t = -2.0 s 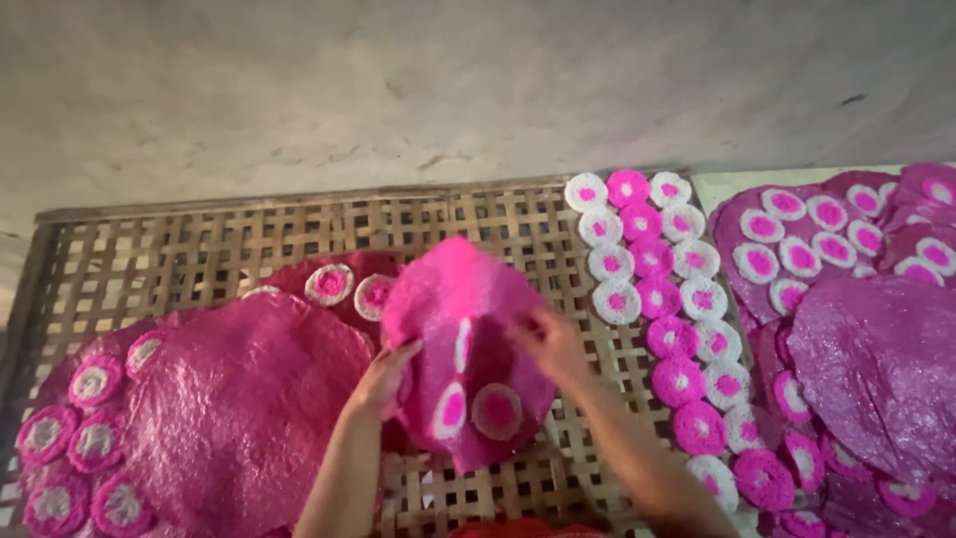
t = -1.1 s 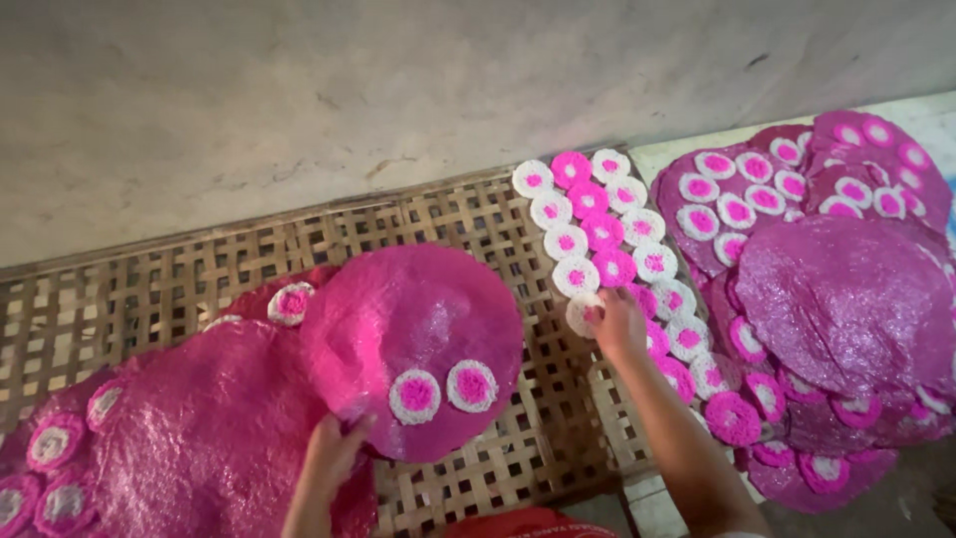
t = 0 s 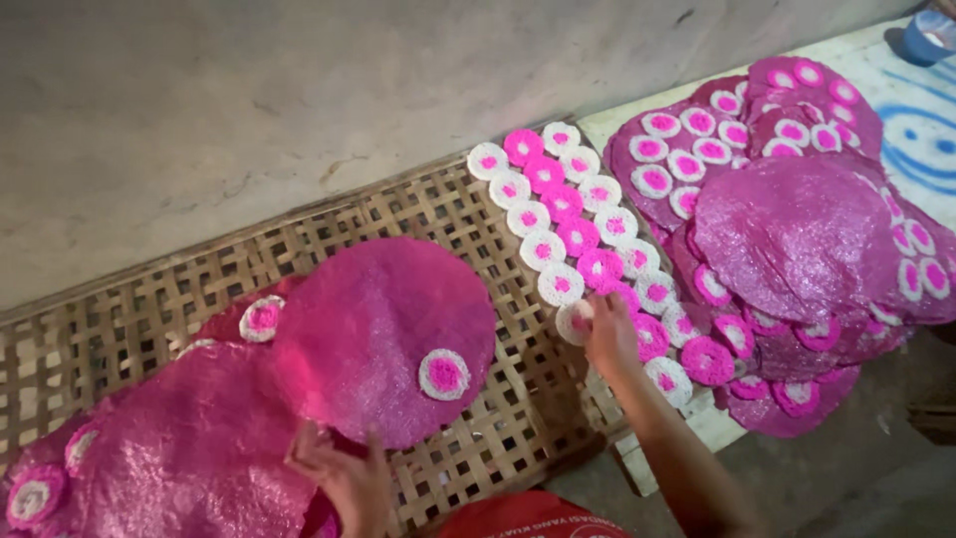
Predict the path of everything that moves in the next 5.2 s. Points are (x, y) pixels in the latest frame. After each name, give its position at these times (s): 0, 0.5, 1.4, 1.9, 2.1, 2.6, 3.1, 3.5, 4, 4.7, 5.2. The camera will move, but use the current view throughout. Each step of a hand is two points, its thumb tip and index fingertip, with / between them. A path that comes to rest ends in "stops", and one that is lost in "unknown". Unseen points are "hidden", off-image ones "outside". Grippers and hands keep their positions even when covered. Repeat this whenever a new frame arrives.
round pink plastic sheet: (385, 341) (391, 330) (381, 330) (386, 335) (383, 334) (405, 345) (467, 380) (452, 372) (503, 373) (817, 237) (878, 223)
glossy magenta plastic sheet: (202, 448) (202, 448) (202, 448) (202, 448) (202, 448) (202, 448) (202, 448) (202, 448) (202, 448) (348, 382) (331, 416)
white cracker with pink center: (444, 374) (446, 362) (442, 362) (449, 364) (449, 368) (480, 387) (547, 423) (594, 347) (613, 342) stops
left hand: (378, 418)/(327, 400) (407, 395)/(404, 344) (416, 412)/(415, 384) (425, 401)/(420, 380) (433, 376)/(419, 356) (480, 393)/(468, 374) (448, 410)/(437, 364) (410, 395)/(373, 353) (440, 373)/(412, 328) (412, 397)/(381, 377) (368, 415)/(357, 423)
right hand: (582, 311)/(589, 296) (450, 386)/(443, 373) (459, 390)/(448, 374) (454, 385)/(443, 374) (473, 384)/(464, 376) (494, 379)/(483, 386) (554, 415)/(550, 407) (610, 344)/(611, 336) (542, 362)/(543, 331) (901, 223)/(903, 220) (886, 222)/(900, 207)

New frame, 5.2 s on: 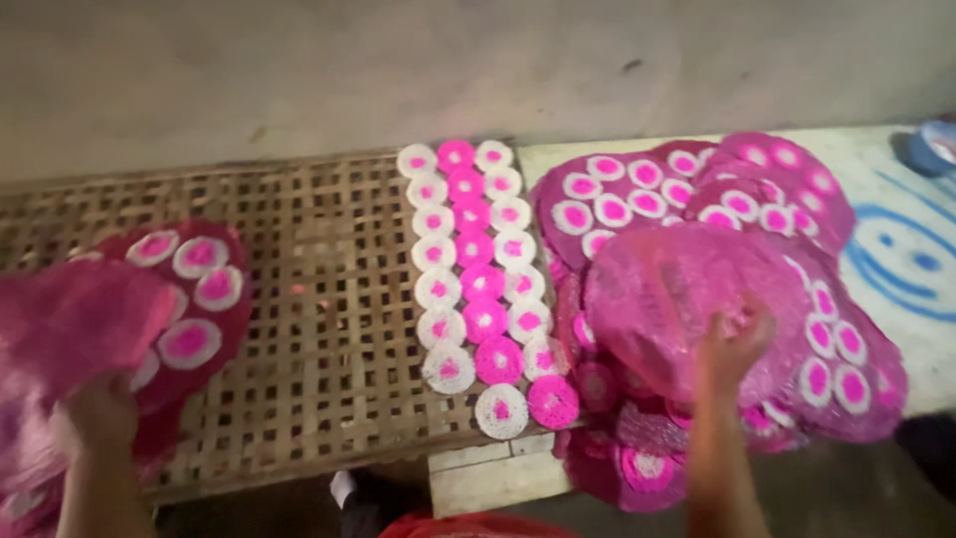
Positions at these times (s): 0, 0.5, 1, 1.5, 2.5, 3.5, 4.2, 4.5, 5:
glossy magenta plastic sheet: (67, 359) (392, 286) (647, 297) (127, 124) stops
dark red plastic sheet: (172, 306) (172, 306) (172, 306) (172, 306) (172, 306) (172, 306) (91, 317) (152, 311) (209, 330)
white cracker with pink center: (218, 287) (218, 287) (218, 287) (218, 287) (424, 382) hidden hidden hidden hidden
white cracker with pink center: (190, 342) (190, 342) (190, 342) (197, 339) (185, 347) (379, 244) (329, 143) stops
white cracker with pink center: (199, 256) (199, 256) (199, 256) (199, 256) (199, 256) (199, 256) (199, 256) (199, 256) (277, 267)
left hand: (123, 370)/(116, 376) (469, 371)/(459, 329) (191, 412)/(184, 383) (122, 356)/(118, 324) (148, 340)/(154, 329) (191, 346)/(179, 311) (182, 323)/(171, 314) (210, 323)/(213, 318) (170, 259)/(163, 247)
right hand: (710, 309)/(730, 296) (523, 280)/(531, 264) (763, 289)/(777, 275) (199, 305)/(199, 292) (418, 385)/(425, 376) (360, 245)/(371, 245) (327, 147)/(333, 120) (213, 229)/(218, 215) (273, 258)/(269, 256)

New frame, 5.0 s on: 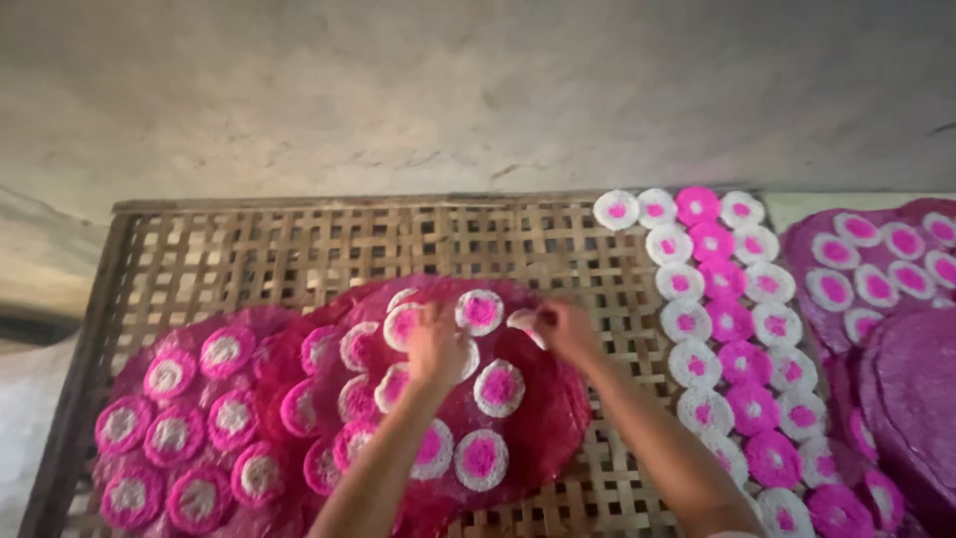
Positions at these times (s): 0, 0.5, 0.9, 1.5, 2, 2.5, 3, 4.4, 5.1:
white cracker with pink center: (527, 326) (615, 241) stops
white cracker with pink center: (478, 311) (487, 302) (509, 296) (610, 283) (629, 283) stops
white cracker with pink center: (463, 359) (463, 359) (463, 359) (463, 359) (463, 359) (553, 373) (641, 327) (647, 333) (644, 323)
white cracker with pink center: (499, 389) (499, 389) (499, 389) (499, 389) (499, 389) (507, 418) (506, 413) (562, 471) (557, 443)
left hand: (470, 327)/(457, 311) (473, 310)/(459, 294) (508, 311)/(497, 292) (494, 347)/(488, 321) (439, 366)/(441, 340) (511, 383)/(499, 360) (487, 392)/(483, 377) (547, 460)/(544, 438) (559, 426)/(563, 416)
right hand: (540, 322)/(531, 317) (625, 237)/(630, 226) (626, 249)/(644, 225) (611, 285)/(609, 291) (625, 293)/(643, 267) (556, 366)/(551, 354) (645, 323)/(661, 299) (645, 322)/(648, 311) (641, 328)/(650, 317)

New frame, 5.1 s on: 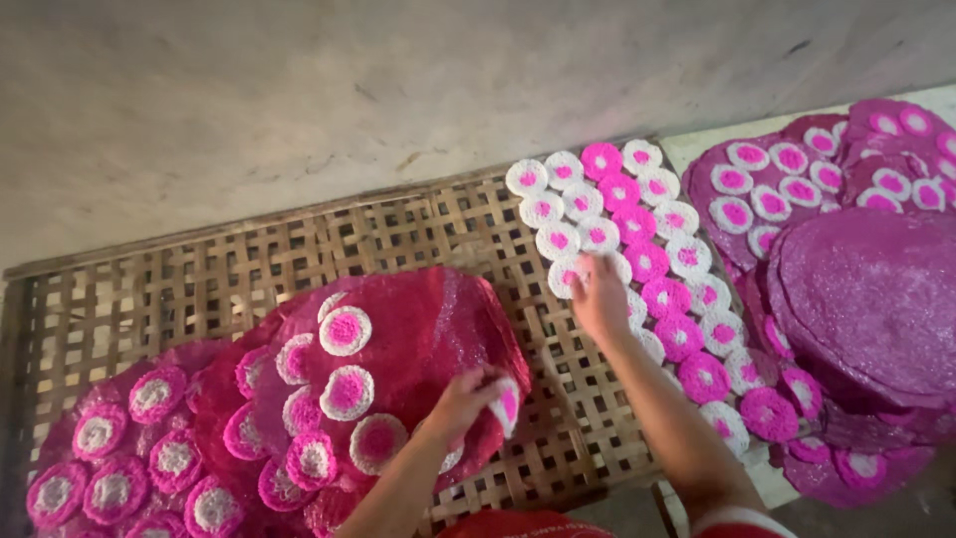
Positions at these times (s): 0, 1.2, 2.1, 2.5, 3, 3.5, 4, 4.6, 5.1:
dark red plastic sheet: (418, 374) (418, 374) (418, 374) (418, 374) (418, 374) (431, 372) (402, 354) (426, 367) (447, 359)
white cracker with pink center: (505, 403) (572, 317) stops
white cracker with pink center: (447, 453) (500, 442) (585, 355) stops
white cracker with pink center: (378, 444) (378, 444) (413, 463) (578, 404) (600, 396) stops
white cracker with pink center: (345, 330) (345, 330) (345, 330) (345, 330) (345, 330) (417, 301) (605, 445) (622, 450) (622, 450)
white cracker with pink center: (347, 393) (347, 393) (347, 393) (347, 393) (347, 393) (366, 386) (339, 385) (409, 390) (637, 401)
left hand: (506, 388)/(508, 378) (504, 462)/(500, 440) (417, 492)/(415, 475) (340, 369)/(294, 337) (312, 356)/(316, 352) (331, 358)/(336, 335) (308, 371)/(314, 369) (367, 374)/(384, 368) (407, 375)/(401, 361)
right hand: (567, 282)/(574, 271) (522, 418)/(503, 424) (503, 446)/(503, 429) (573, 407)/(582, 395) (569, 392)/(581, 366) (424, 310)/(423, 302) (612, 450)/(619, 446) (543, 436)/(547, 415) (678, 399)/(656, 386)

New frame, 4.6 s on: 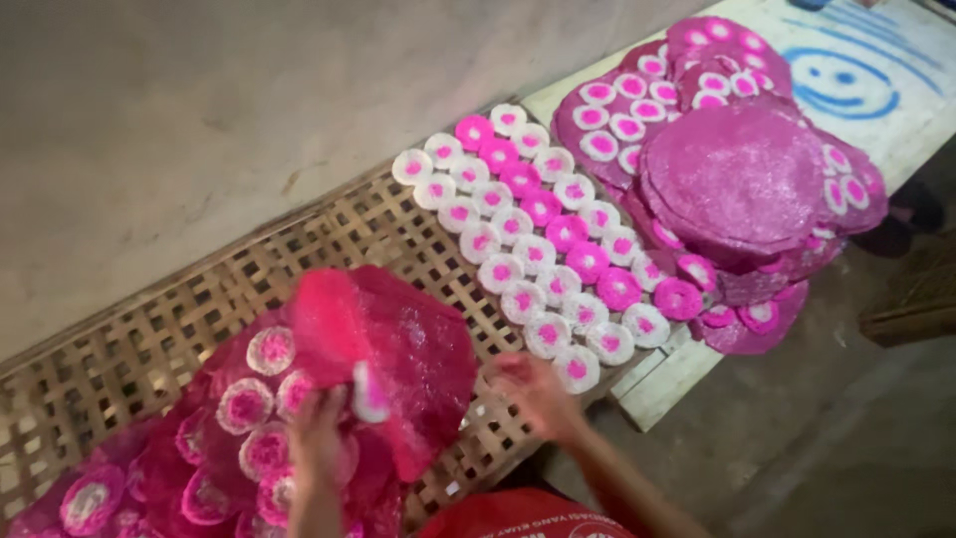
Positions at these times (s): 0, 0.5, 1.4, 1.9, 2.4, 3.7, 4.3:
dark red plastic sheet: (381, 366) (410, 347) (319, 452) (369, 374) (693, 146) (667, 179) (667, 179)
white cracker with pink center: (369, 392) (581, 321) (382, 185) stops
white cracker with pink center: hidden hidden (394, 337) (394, 337) (394, 337) (382, 305) (402, 199)
left hand: (320, 390)/(337, 379) (359, 375)/(350, 366) outside (353, 397)/(345, 390) (400, 364)/(392, 349) (302, 375)/(299, 361) (314, 321)/(300, 305)
right hand: (503, 379)/(502, 361) (609, 305)/(590, 302) (384, 175)/(378, 165) (401, 269)/(373, 272) (770, 150)/(770, 137) (392, 288)/(387, 290) (403, 197)/(406, 177)

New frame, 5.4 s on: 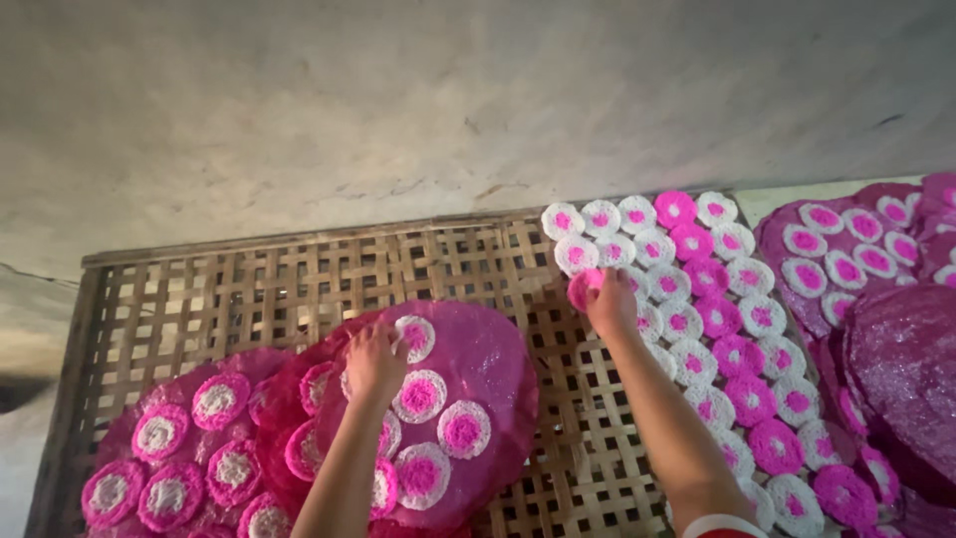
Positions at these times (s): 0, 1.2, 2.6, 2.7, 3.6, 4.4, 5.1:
white cracker with pink center: (414, 339) (591, 342) stops
white cracker with pink center: (420, 396) (441, 395) (601, 380) stops
white cracker with pink center: (465, 429) (465, 429) (577, 441) (599, 434) (608, 424) stops
white cracker with pink center: (423, 474) (423, 474) (423, 474) (420, 489) (598, 481) (616, 474) (616, 474)
white cracker with pink center: (382, 435) (382, 435) (382, 435) (382, 435) (369, 436) (380, 426) (404, 442)
left hand: (403, 344)/(388, 329) (447, 415)/(444, 404) (473, 474)/(473, 451) (429, 484)/(436, 445) (412, 468)/(407, 437) (376, 427)/(369, 440) (378, 493)/(374, 452)
right hand: (593, 287)/(609, 266) (578, 358)/(562, 355) (586, 437)/(587, 423) (595, 431)/(605, 415) (628, 469)/(614, 457) (431, 462)/(434, 447) (417, 442)/(424, 437)

